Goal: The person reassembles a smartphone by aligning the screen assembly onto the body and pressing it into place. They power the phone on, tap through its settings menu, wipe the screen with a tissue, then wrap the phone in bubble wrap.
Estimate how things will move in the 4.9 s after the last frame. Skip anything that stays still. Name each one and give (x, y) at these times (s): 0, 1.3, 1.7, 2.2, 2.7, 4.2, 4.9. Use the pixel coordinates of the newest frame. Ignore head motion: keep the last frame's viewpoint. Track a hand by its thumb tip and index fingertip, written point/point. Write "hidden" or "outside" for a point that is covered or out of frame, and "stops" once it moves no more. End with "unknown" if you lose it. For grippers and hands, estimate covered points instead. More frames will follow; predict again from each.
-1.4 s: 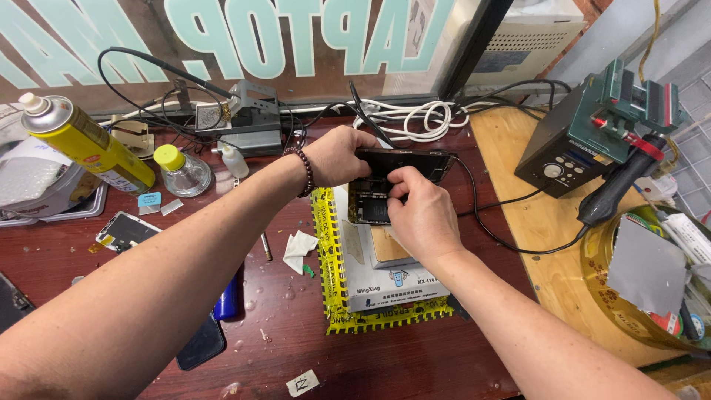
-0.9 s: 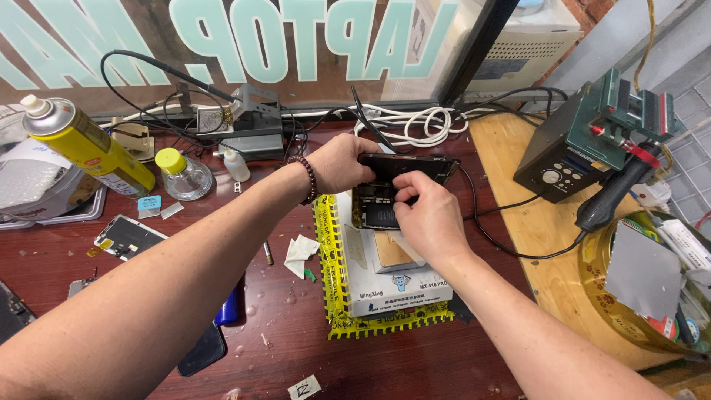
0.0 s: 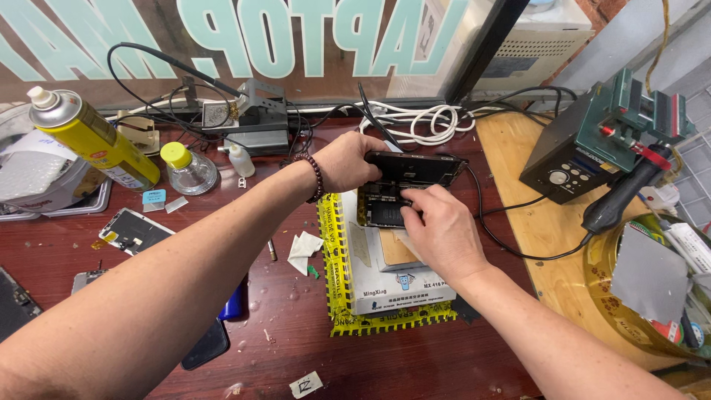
black smartphone: (398, 193) (403, 208) (403, 208) (389, 205) (371, 206) (330, 236) (339, 225)
left hand: (376, 175)/(391, 165) (394, 202)/(387, 182) (378, 232)/(387, 188) (335, 168)/(332, 169) (332, 182)/(397, 189) (287, 200)/(354, 222) (293, 191)/(364, 213)
right hand: (406, 211)/(404, 195) (456, 203)/(461, 201) (416, 236)/(413, 184) (411, 236)/(402, 178) (363, 244)/(397, 198) (359, 247)/(363, 201) (368, 240)/(361, 195)

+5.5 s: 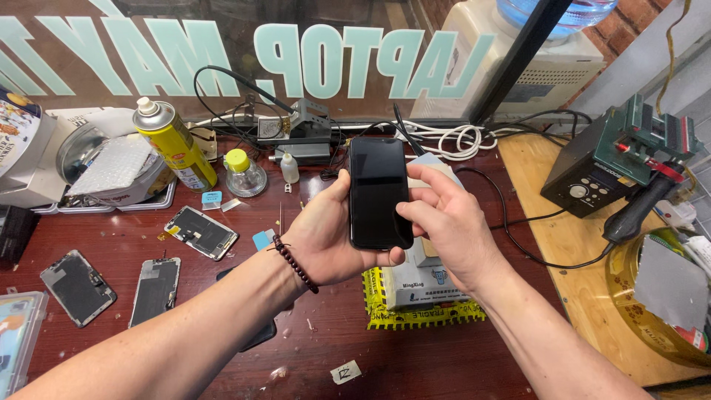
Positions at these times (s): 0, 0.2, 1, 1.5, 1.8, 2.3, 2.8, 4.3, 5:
black smartphone: (380, 193) (380, 190) (379, 194) (376, 193) (376, 194) (375, 197) (375, 200) (399, 186) (429, 202)
left hand: (343, 163)/(404, 183) (346, 158)/(403, 181) (344, 168)/(400, 185) (341, 165)/(396, 183) (341, 166)/(397, 185) (341, 168)/(392, 187) (336, 172)/(396, 190) (356, 159)/(401, 167) (393, 176)/(404, 173)
right hand: (405, 206)/(399, 172) (405, 203)/(398, 166) (403, 209)/(397, 170) (399, 205)/(393, 168) (398, 208)/(392, 170) (396, 216)/(391, 172) (392, 222)/(389, 175) (385, 231)/(431, 152) (433, 246)/(461, 170)

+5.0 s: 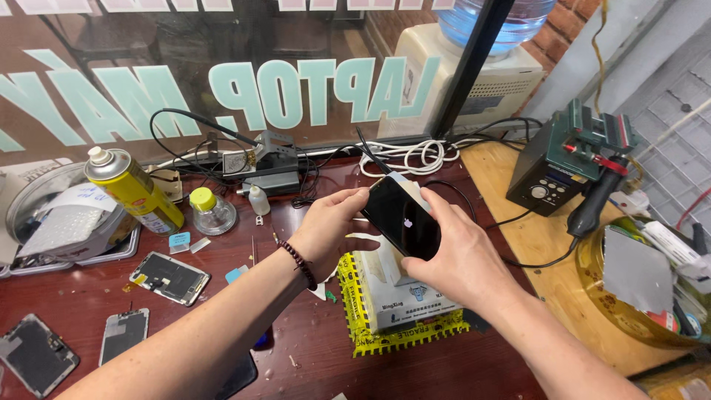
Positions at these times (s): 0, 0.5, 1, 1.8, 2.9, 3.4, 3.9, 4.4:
black smartphone: (402, 219) (387, 226) (394, 228) (393, 230) (395, 222) (395, 220) (395, 220) (394, 234)
left hand: (364, 197)/(375, 193) (347, 248)/(343, 227) (352, 253)/(341, 184) (353, 230)/(332, 197) (351, 177)/(363, 196) (351, 179)/(362, 195) (349, 179)/(361, 192) (352, 200)/(356, 205)
right hand: (411, 262)/(429, 184) (415, 250)/(395, 192) (425, 257)/(409, 195) (428, 258)/(414, 199) (432, 211)/(423, 189) (435, 210)/(428, 187) (434, 209)/(426, 198) (434, 246)/(427, 221)

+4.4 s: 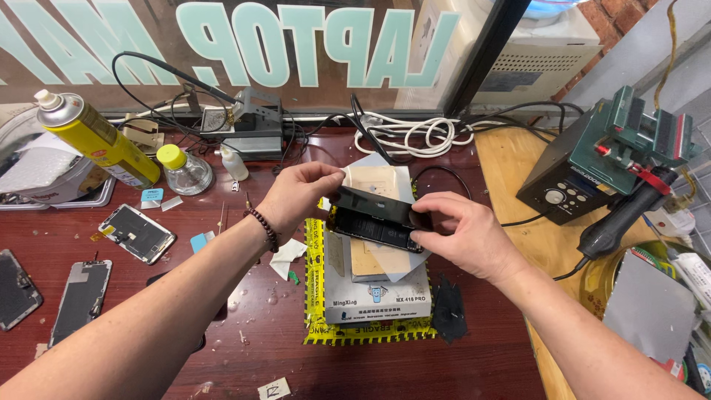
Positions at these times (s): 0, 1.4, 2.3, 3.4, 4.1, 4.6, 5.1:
white tissue: (288, 258) (288, 258) (290, 238) hidden hidden (235, 170) (425, 231)
left hand: (338, 176)/(344, 181) (307, 192)/(305, 208) (281, 246)/(274, 244) (173, 125)/(136, 104) (173, 130)/(142, 111) (216, 160)/(211, 149) (361, 248)/(355, 172)
right hand: (418, 239)/(416, 211) (408, 245)/(411, 196) (354, 246)/(347, 236) (140, 105)/(122, 93) (136, 111)/(122, 101) (298, 174)/(299, 162) (436, 223)/(442, 216)

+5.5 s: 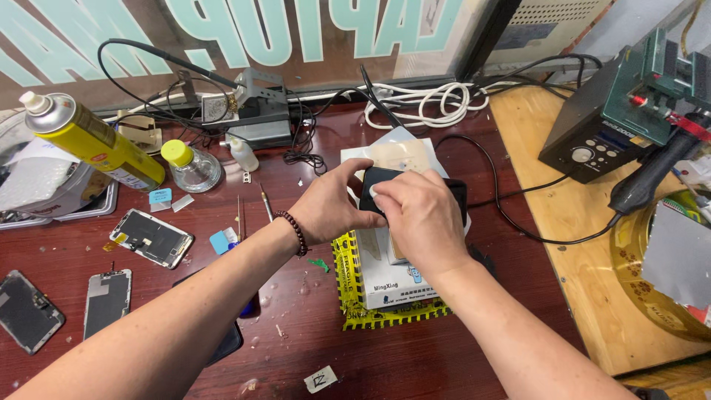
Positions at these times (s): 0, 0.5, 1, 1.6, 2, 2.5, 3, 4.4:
black smartphone: (411, 197) (412, 193) (408, 197) (436, 201) (410, 196) stops
white tissue: (375, 198) (380, 195) (414, 184) (432, 193) (444, 198) (459, 205) (452, 216) (370, 200)
right hand: (382, 199)/(381, 193) (387, 201)/(386, 193) (416, 186)/(414, 180) (377, 175)/(378, 174) (439, 180)/(441, 181) (462, 209)/(465, 208) (455, 221)/(457, 217) (379, 207)/(380, 202)

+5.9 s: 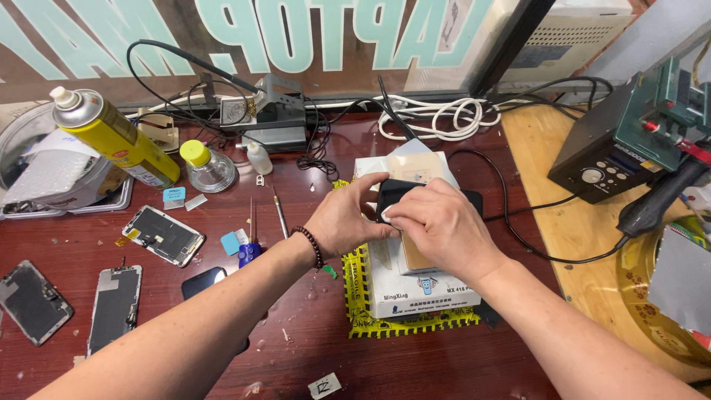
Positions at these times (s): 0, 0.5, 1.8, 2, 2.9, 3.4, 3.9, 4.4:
black smartphone: (428, 202) (417, 207) (419, 205) (423, 200) (401, 185) (391, 178) stops
white tissue: (387, 214) hidden (482, 218) (494, 218) (489, 244) (477, 245) (464, 246) (456, 234)
left hand: (396, 237)/(388, 172) (396, 239)/(386, 175) (372, 205)/(374, 201) (372, 198)/(377, 194) (360, 150)/(419, 162) (356, 139)/(412, 154) (358, 140)/(416, 157) (363, 143)/(413, 159)
right hand: (395, 218)/(392, 213) (413, 186)/(412, 183) (468, 194)/(465, 203) (479, 195)/(476, 200) (475, 206)/(457, 196) (425, 245)/(418, 231) (434, 227)/(424, 209) (429, 216)/(422, 188)

